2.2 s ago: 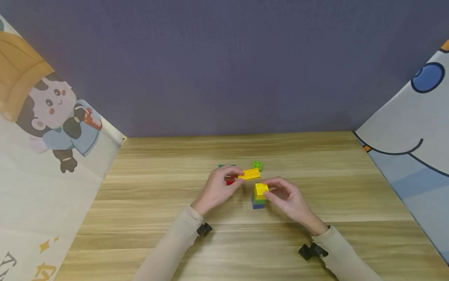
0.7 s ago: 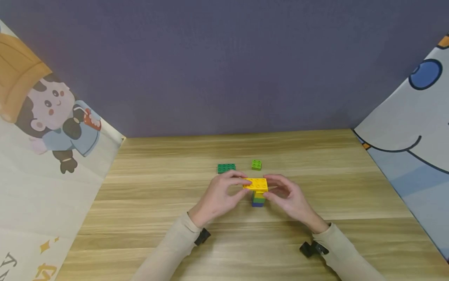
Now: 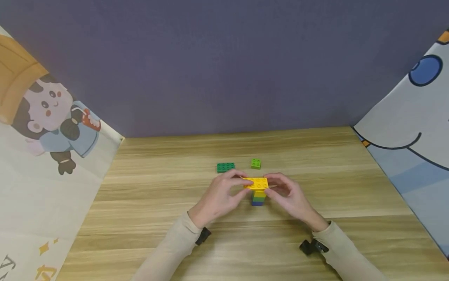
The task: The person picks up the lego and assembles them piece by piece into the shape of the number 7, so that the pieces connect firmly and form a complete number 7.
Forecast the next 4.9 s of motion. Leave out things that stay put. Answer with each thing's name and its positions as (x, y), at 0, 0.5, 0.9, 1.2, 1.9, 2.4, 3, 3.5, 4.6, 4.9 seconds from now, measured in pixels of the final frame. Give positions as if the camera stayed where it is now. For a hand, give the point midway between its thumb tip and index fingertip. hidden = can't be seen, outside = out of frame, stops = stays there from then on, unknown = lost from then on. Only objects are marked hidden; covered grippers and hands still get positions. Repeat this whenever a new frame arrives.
left hand: (254, 190) (254, 190) (254, 190) (254, 191) (255, 191) (252, 187) (240, 181) (237, 181) stops

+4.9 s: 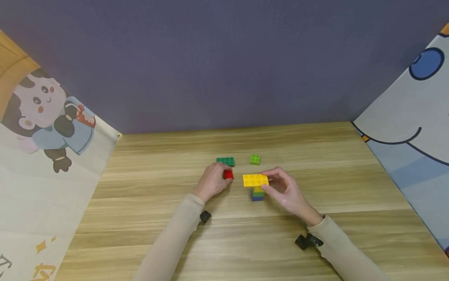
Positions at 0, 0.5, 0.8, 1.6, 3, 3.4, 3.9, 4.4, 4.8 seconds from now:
small red lego plate: (228, 175) (229, 175) (229, 175) (230, 176) (237, 180) stops
left hand: (234, 175) (235, 175) (236, 175) (238, 178) (247, 183) stops

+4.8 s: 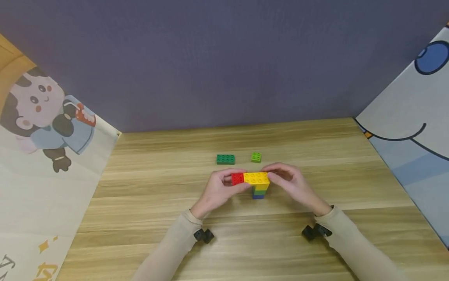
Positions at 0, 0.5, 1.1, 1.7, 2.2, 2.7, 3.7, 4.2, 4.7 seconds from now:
long dark green lego brick: (225, 159) (225, 159) (225, 159) (225, 159) (225, 159) (225, 159) (226, 159) (226, 159) (231, 151)
right hand: (268, 174) (265, 164) (259, 152) (248, 147) (239, 152) (234, 155) (232, 160) (232, 159) (238, 152)

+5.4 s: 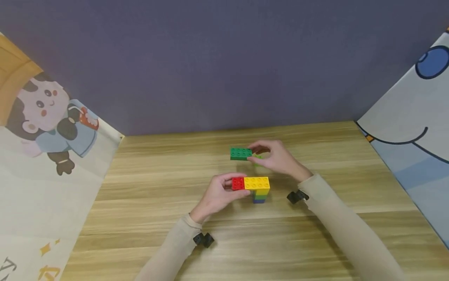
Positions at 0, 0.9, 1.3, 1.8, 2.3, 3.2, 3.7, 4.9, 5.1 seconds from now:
long dark green lego brick: (241, 154) (246, 160) (248, 165) (248, 175) (245, 180) stops
left hand: (251, 185) (251, 186) (251, 186) (251, 187) (251, 188) (251, 184) (249, 180) (258, 181) (259, 183)
right hand: (250, 156) (256, 162) (258, 167) (258, 177) (255, 182) (255, 186) (256, 186) (258, 181) (258, 182)

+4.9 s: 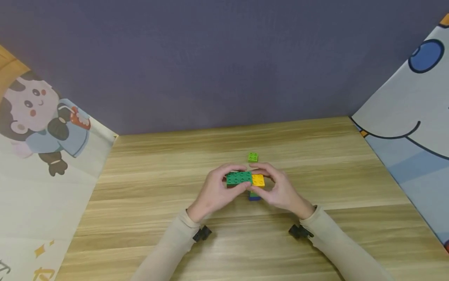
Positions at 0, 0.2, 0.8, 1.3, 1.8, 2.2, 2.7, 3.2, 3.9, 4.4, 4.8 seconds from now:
right hand: (251, 178) (251, 179) (252, 182) (255, 177) (260, 162) (260, 159) (260, 158) (258, 158) (258, 157) (261, 158) (261, 159)

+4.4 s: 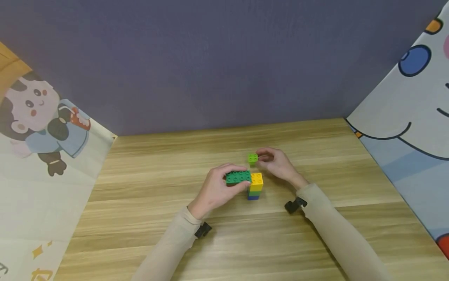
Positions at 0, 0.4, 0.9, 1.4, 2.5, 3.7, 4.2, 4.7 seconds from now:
long yellow lego plate: (256, 179) (256, 179) (256, 179) (255, 180) (255, 184) (252, 185) (250, 184) (244, 169)
long dark green lego brick: (238, 177) (238, 177) (238, 177) (238, 177) (238, 177) (239, 178) (237, 177) (234, 163)
small lime green lego brick: (253, 158) (253, 160) (255, 161) (256, 167) (257, 175) (258, 176) (256, 175) (250, 161)
left hand: (251, 178) (252, 178) (251, 178) (251, 178) (251, 178) (237, 181) (236, 180) (230, 164)
right hand: (259, 158) (259, 159) (261, 162) (263, 168) (262, 181) (265, 180) (260, 189) (260, 182)

